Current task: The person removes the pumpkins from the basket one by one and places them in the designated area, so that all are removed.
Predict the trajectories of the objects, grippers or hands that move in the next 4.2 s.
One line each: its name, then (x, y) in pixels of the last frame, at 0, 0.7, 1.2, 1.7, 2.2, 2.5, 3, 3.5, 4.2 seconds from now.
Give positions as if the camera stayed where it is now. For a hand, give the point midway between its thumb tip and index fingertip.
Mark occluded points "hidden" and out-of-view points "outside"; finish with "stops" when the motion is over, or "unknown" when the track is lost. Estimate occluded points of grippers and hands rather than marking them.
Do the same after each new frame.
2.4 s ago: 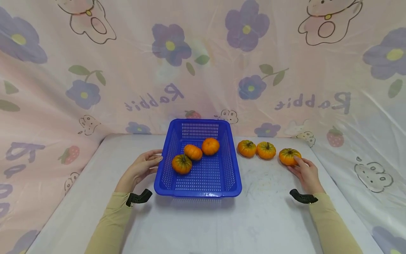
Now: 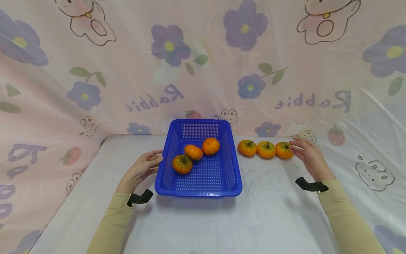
right hand: (299, 138) (270, 127) (242, 129) (216, 141) (197, 152) (194, 153) (192, 157) stops

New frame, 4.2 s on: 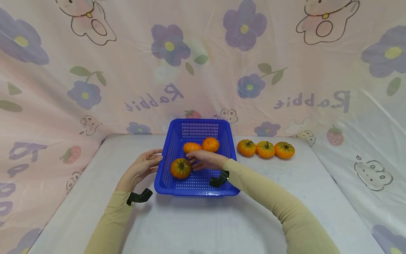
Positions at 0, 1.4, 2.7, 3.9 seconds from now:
small orange pumpkin: (181, 169) (181, 181) (185, 172) (217, 143)
right hand: (189, 157) (185, 177) (189, 166) (225, 138)

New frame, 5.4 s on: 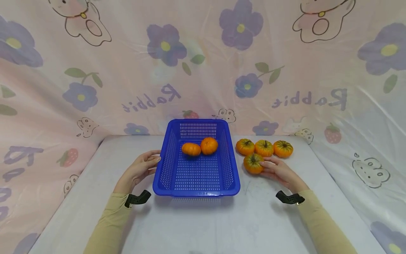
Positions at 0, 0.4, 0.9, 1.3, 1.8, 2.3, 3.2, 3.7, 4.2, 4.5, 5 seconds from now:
right hand: (265, 162) (262, 163) (261, 164) (268, 157) (265, 143) (244, 136) (207, 138) (194, 144) (190, 148) stops

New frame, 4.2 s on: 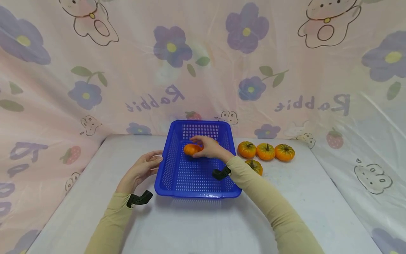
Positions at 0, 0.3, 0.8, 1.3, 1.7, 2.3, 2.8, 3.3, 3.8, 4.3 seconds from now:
small orange pumpkin: (193, 150) (192, 150) (192, 149) (191, 150) (191, 149) (191, 145) (196, 139) (209, 135) (227, 133) (245, 136)
right hand: (193, 149) (193, 149) (192, 151) (192, 151) (192, 151) (193, 145) (200, 136) (215, 131) (236, 128) (256, 131)

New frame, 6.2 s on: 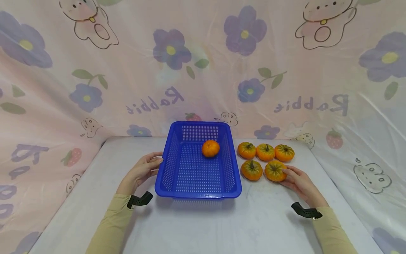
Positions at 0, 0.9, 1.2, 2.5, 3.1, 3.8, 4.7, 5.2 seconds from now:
right hand: (287, 167) (286, 169) (290, 167) (243, 138) (218, 141) (207, 144) (207, 147) (209, 147)

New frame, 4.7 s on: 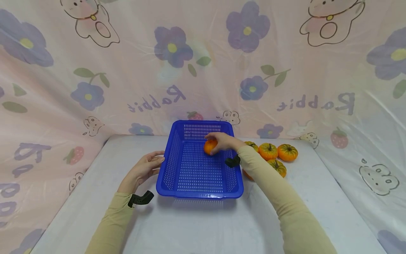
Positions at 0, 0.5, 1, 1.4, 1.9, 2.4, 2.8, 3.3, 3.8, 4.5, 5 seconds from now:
small orange pumpkin: (211, 146) (211, 145) (211, 143) (211, 143) (211, 143) (210, 144) (209, 142) (219, 141) (240, 140) (289, 153) (300, 162)
right hand: (209, 146) (210, 146) (212, 145) (212, 145) (212, 143) (211, 142) (212, 138) (224, 135) (249, 134) (300, 149) (314, 161)

